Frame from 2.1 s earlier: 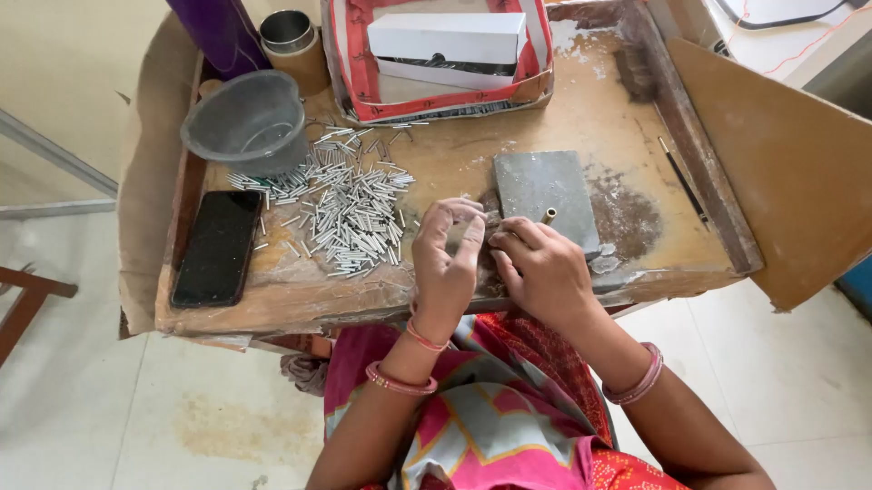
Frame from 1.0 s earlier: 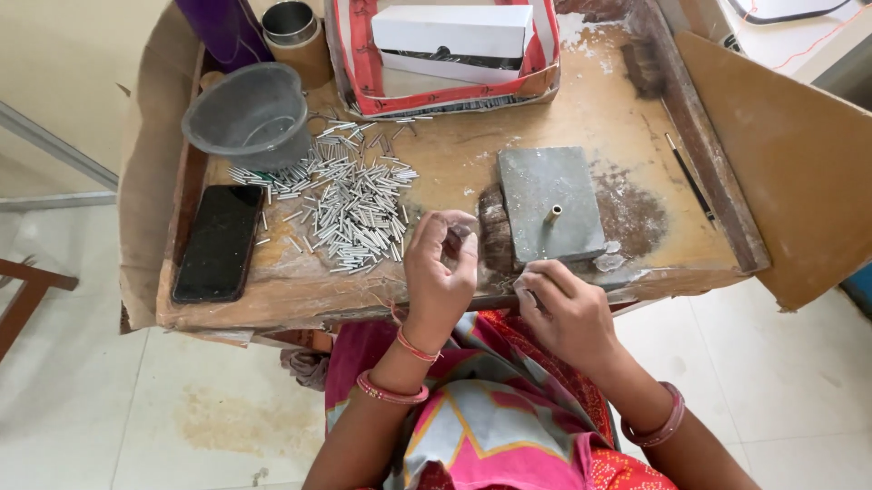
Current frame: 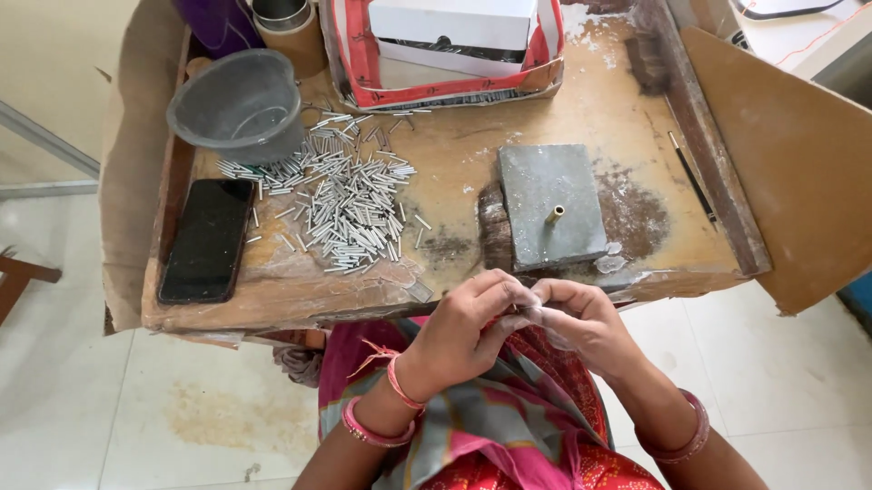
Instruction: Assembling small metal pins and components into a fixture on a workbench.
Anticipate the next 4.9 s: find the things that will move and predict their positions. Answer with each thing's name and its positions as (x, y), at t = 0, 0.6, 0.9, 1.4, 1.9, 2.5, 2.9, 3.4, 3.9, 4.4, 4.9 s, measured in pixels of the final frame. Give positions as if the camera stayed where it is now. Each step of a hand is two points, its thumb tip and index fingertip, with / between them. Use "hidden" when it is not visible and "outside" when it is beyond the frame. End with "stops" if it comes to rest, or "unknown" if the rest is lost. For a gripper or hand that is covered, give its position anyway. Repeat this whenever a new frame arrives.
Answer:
small silver metal pin: (422, 222) (422, 222) (422, 222) hidden hidden (551, 300) (554, 308) (547, 303) (557, 307) (561, 307) (567, 310)
small translucent wrapping slip: (530, 312) (526, 313) (531, 300) (540, 280) (544, 282) (566, 297) (564, 301) (556, 300) (571, 301) hidden hidden
left hand: (517, 320)/(530, 296) (517, 314)/(513, 314) (467, 274)/(473, 260) (480, 253)/(486, 246) (533, 292)/(543, 280) (540, 305)/(540, 303) (546, 311)/(528, 306) (541, 308)/(528, 303) (542, 306)/(533, 306) (550, 308)/(536, 305) (559, 309)/(544, 310)
right hand: (539, 308)/(537, 308) (527, 327)/(536, 306) (532, 306)/(537, 295) (542, 283)/(538, 277) (555, 279)/(545, 282) (569, 309)/(567, 300) (578, 306)/(572, 301) (560, 308)/(558, 293) (569, 313)/(572, 286) (573, 305)/(579, 300) (574, 316)/(580, 304)

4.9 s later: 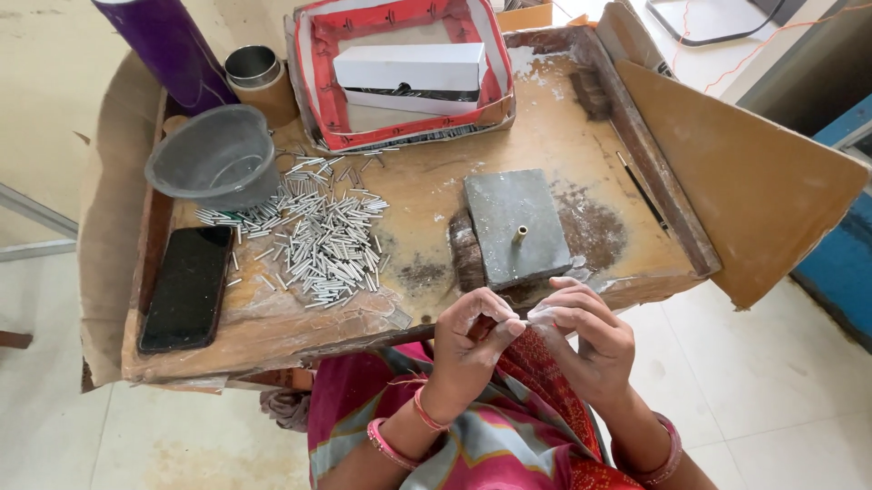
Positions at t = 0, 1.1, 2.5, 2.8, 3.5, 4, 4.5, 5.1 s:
small silver metal pin: (525, 323) (612, 216) stops
small translucent wrapping slip: hidden hidden hidden (484, 292) (473, 318) (495, 307) (500, 300) (504, 313)
left hand: (521, 324)/(507, 326) (461, 307)/(446, 249) (477, 299)/(478, 294) (463, 300)/(461, 298) (475, 317)/(473, 318) (390, 276)/(391, 267) (471, 308)/(479, 298) (492, 332)/(500, 318)
right hand: (535, 328)/(538, 317) (480, 273)/(478, 262) (497, 305)/(505, 288) (491, 301)/(494, 288) (484, 322)/(490, 309) (495, 312)/(496, 304) (501, 309)/(498, 303) (521, 322)/(510, 309)

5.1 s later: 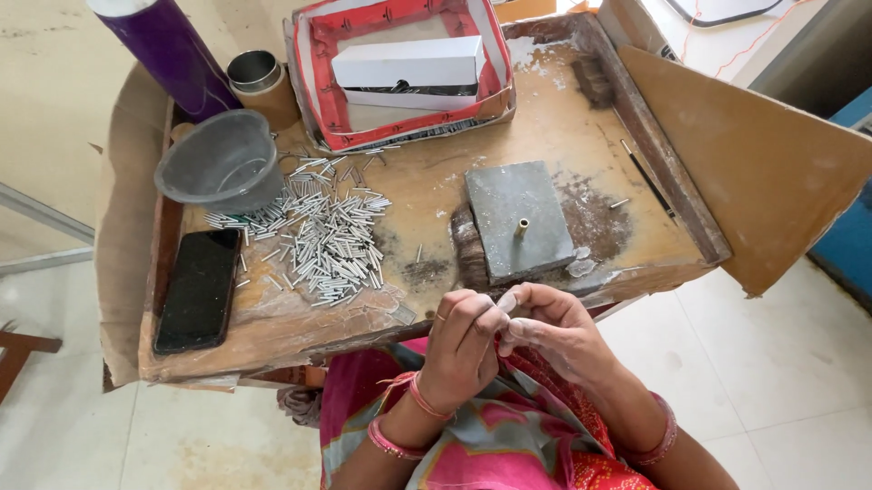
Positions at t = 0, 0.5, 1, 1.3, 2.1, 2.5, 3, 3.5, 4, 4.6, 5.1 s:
small silver metal pin: hidden (513, 318) (514, 318) (509, 319) (520, 322) (522, 324) (524, 328) (513, 310) (597, 229) stops
small translucent wrapping slip: (507, 305) (529, 311) (527, 313) (524, 316) hidden hidden hidden hidden hidden hidden hidden
left hand: (494, 324)/(501, 309) (507, 326)/(496, 319) (510, 325)/(495, 321) (507, 326)/(491, 323) (507, 323)/(499, 326) (515, 327)/(503, 326) (520, 329)/(508, 333) (503, 307)/(496, 319) (480, 295)/(458, 249) (456, 289)/(461, 269) (465, 288)/(467, 279)
right hand: (525, 314)/(513, 301) (535, 321)/(534, 313) (535, 321)/(532, 314) (530, 323)/(529, 315) (533, 325)/(532, 310) (535, 323)/(537, 318) (533, 332)/(535, 325) (521, 318)/(524, 309) (554, 252)/(559, 250) (479, 285)/(477, 275) (506, 277)/(501, 268)

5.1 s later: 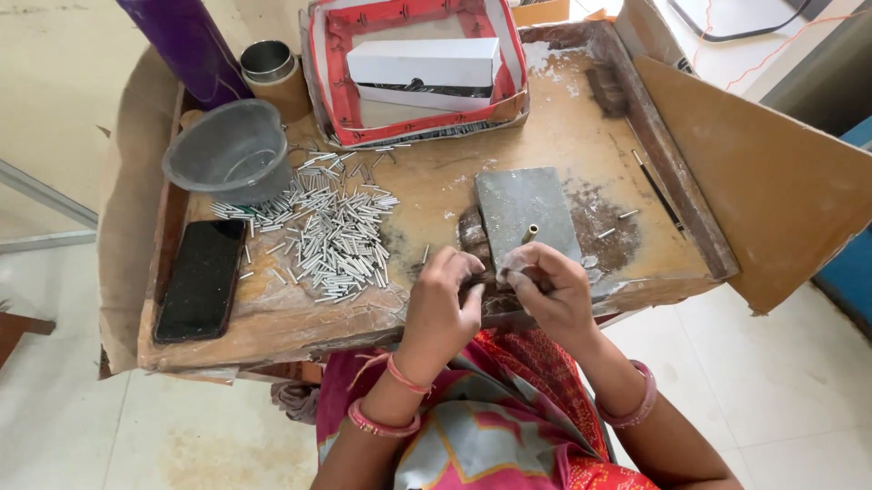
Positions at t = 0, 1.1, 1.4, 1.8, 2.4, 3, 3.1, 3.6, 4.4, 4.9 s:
small silver metal pin: (425, 253) (425, 253) (462, 274) (520, 307) (529, 317) (539, 327) stops
small translucent wrapping slip: (507, 269) (520, 305) (521, 304) (529, 298) (535, 313) (548, 317) (546, 315) (547, 317) (544, 319) hidden
left hand: (474, 287)/(477, 278) (435, 266)/(430, 253) (427, 268)/(433, 247) (513, 309)/(515, 300) (519, 332)/(530, 320) (533, 332)/(517, 328) (529, 330)/(514, 326) (531, 330)/(515, 327) stops
right hand: (515, 278)/(511, 268) (523, 311)/(521, 303) (523, 310)/(520, 304) (542, 297)/(533, 301) (543, 332)/(533, 319) (554, 326)/(551, 317) (549, 327)/(546, 317) (556, 328)/(551, 320) (548, 328)/(548, 318) (551, 327)/(549, 311)

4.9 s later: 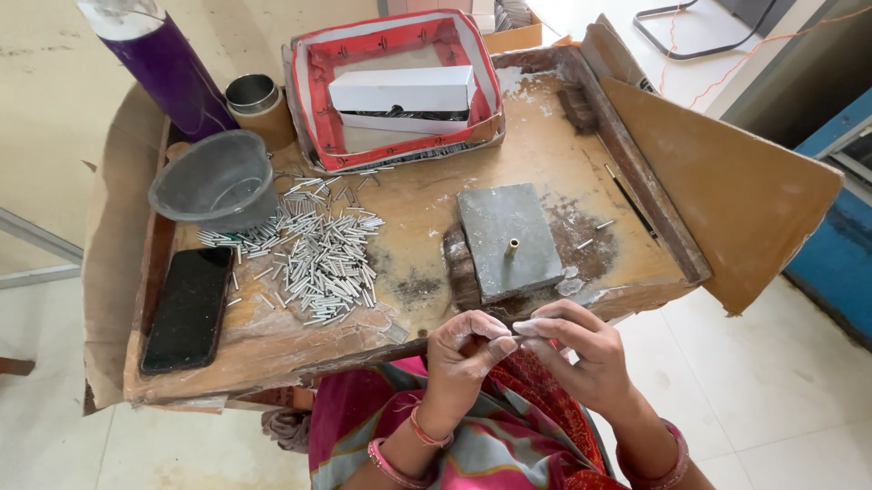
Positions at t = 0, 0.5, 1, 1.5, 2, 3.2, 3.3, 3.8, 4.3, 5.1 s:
small silver metal pin: (516, 338) (508, 335) (446, 319) (478, 338) (488, 331) hidden hidden hidden hidden hidden
small translucent wrapping slip: hidden hidden hidden hidden hidden hidden hidden hidden (488, 292) (486, 324)
left hand: (513, 342)/(502, 340) (507, 336)/(494, 338) (433, 321)/(424, 328) (471, 327)/(468, 339) (479, 328)/(471, 340) (451, 229)/(447, 220) (434, 231)/(452, 224) (457, 291)/(456, 275) (478, 312)/(476, 275) (469, 332)/(466, 329)
right hand: (530, 340)/(526, 325) (518, 339)/(521, 328) (460, 324)/(459, 296) (489, 338)/(494, 331) (499, 332)/(509, 324) (501, 277)/(500, 274) (473, 283)/(473, 276) (469, 285)/(467, 275) (499, 292)/(495, 288) (492, 329)/(492, 321)

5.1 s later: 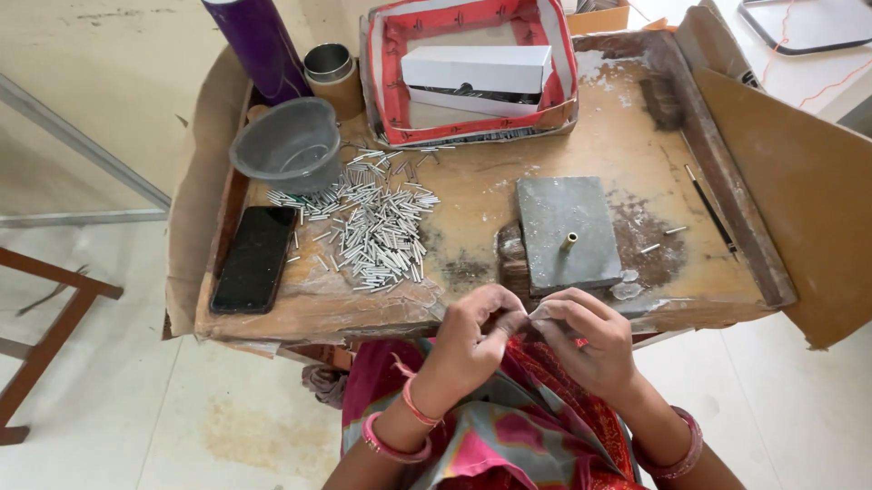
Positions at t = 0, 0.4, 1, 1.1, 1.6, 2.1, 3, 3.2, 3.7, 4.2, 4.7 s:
small silver metal pin: hidden hidden hidden (507, 277) (530, 294) (556, 314) (561, 317) (566, 319) (568, 326) (570, 330) (562, 303)
small translucent wrapping slip: (537, 312) (554, 311) (549, 306) (547, 302) (556, 303) (572, 317) (575, 316) (581, 307) hidden hidden hidden
left hand: (518, 317)/(516, 313) (414, 270)/(433, 252) (447, 274)/(459, 262) (494, 285)/(502, 279) (544, 316)/(550, 304) (553, 327)/(564, 320) (559, 328)/(546, 321) (556, 326)/(543, 320) (562, 326)/(551, 328) (564, 332)/(556, 336) (563, 320)/(548, 305)
right hand: (543, 317)/(545, 309) (554, 316)/(554, 310) (548, 310)/(552, 305) (549, 308)/(552, 301) (567, 300)/(560, 306) (578, 331)/(574, 321) (579, 327)/(583, 320) (576, 332)/(580, 296) (585, 329)/(586, 321) (584, 329)/(585, 321) (575, 305)/(583, 300)

